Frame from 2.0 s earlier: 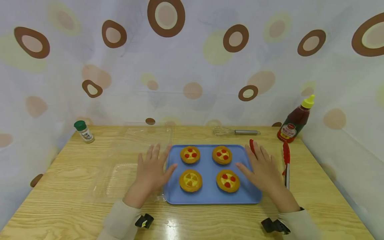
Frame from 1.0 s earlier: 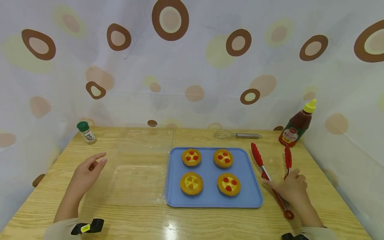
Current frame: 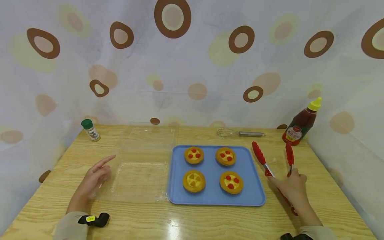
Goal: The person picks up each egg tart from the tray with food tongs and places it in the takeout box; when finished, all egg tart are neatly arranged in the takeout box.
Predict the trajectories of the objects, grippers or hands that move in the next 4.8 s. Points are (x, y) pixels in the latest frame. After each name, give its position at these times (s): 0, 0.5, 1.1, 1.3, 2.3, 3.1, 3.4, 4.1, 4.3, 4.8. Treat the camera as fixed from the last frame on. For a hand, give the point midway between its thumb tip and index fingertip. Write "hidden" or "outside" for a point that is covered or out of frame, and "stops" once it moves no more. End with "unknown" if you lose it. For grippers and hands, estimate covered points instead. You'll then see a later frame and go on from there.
red-tipped metal tongs: (280, 175) (281, 169) (251, 163) (238, 159) (211, 155) (211, 159) (208, 160) (207, 153) (201, 153) (174, 163)
egg tart with red toppings: (194, 155) (194, 155) (194, 155) (194, 155) (194, 155) (194, 155) (193, 154) (191, 144) (182, 144) (150, 157)
right hand: (281, 172) (283, 167) (258, 159) (246, 156) (224, 155) (223, 157) (222, 158) (223, 153) (217, 151) (185, 161)

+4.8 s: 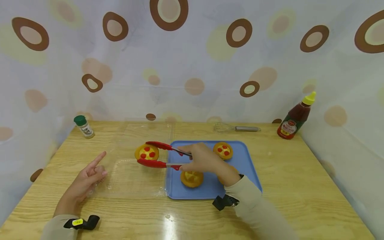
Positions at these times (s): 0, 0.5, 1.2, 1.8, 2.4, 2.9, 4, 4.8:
red-tipped metal tongs: (174, 158) (153, 162) (148, 165) (149, 167) (157, 163) (196, 157) (242, 158) (250, 158)
egg tart with red toppings: (147, 153) (128, 161) (126, 163) stops
right hand: (183, 157) (162, 161) (158, 164) (159, 165) (170, 162) (205, 157) (248, 157) (257, 158)

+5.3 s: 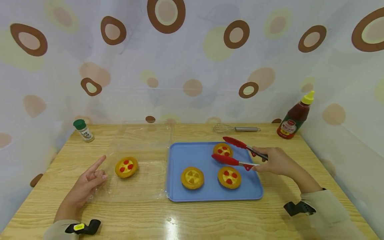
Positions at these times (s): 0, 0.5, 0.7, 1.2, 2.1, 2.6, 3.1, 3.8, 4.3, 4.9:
red-tipped metal tongs: (247, 157) (245, 158) (246, 158) (246, 158) (235, 154) (211, 156) (185, 162) (173, 164) (170, 163) (170, 163)
egg tart with red toppings: (223, 151) (223, 151) (223, 150) (223, 150) (209, 147) (184, 151) (158, 160) (151, 164) stops
right hand: (254, 156) (252, 157) (252, 157) (252, 157) (242, 155) (219, 156) (194, 161) (181, 161) (178, 161) (175, 161)

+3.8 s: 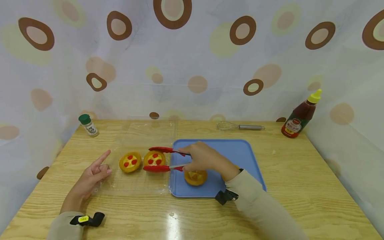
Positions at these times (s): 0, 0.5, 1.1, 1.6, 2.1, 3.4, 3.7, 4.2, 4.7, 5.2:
red-tipped metal tongs: (176, 160) (173, 160) (173, 159) (174, 159) (180, 161) (224, 169) (225, 171) stops
right hand: (185, 158) (181, 157) (179, 157) (182, 157) (191, 160) (232, 167) (234, 169) stops

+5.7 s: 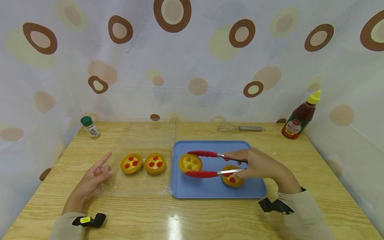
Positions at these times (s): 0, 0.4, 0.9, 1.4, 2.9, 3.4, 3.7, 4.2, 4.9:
red-tipped metal tongs: (222, 165) (207, 163) (177, 169) (163, 170) (157, 172) (155, 170) (153, 169) (154, 165) (183, 167)
egg tart with yellow toppings: (191, 163) (174, 164) (145, 174) (134, 177) (129, 179) stops
right hand: (231, 164) (216, 162) (189, 166) (174, 167) (166, 169) (165, 167) (164, 166) (166, 163) (194, 165)

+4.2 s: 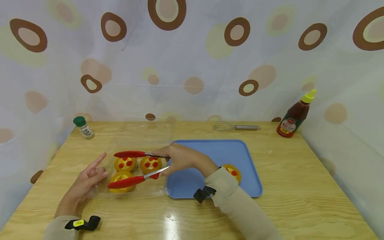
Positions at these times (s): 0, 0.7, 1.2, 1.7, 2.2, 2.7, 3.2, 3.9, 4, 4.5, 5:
red-tipped metal tongs: (149, 165) (178, 167) (207, 164) (233, 166) (249, 176) (257, 179) (259, 181) (258, 180) (258, 180) (253, 175) (233, 168)
egg tart with red toppings: (233, 173) (233, 173) (233, 173) (233, 173) (233, 173) (233, 173) (233, 173) (229, 175) (228, 177) (224, 172) (202, 166)
right hand: (161, 163) (190, 165) (217, 163) (241, 166) (256, 175) (264, 179) (265, 181) (265, 180) (265, 180) (261, 176) (242, 168)

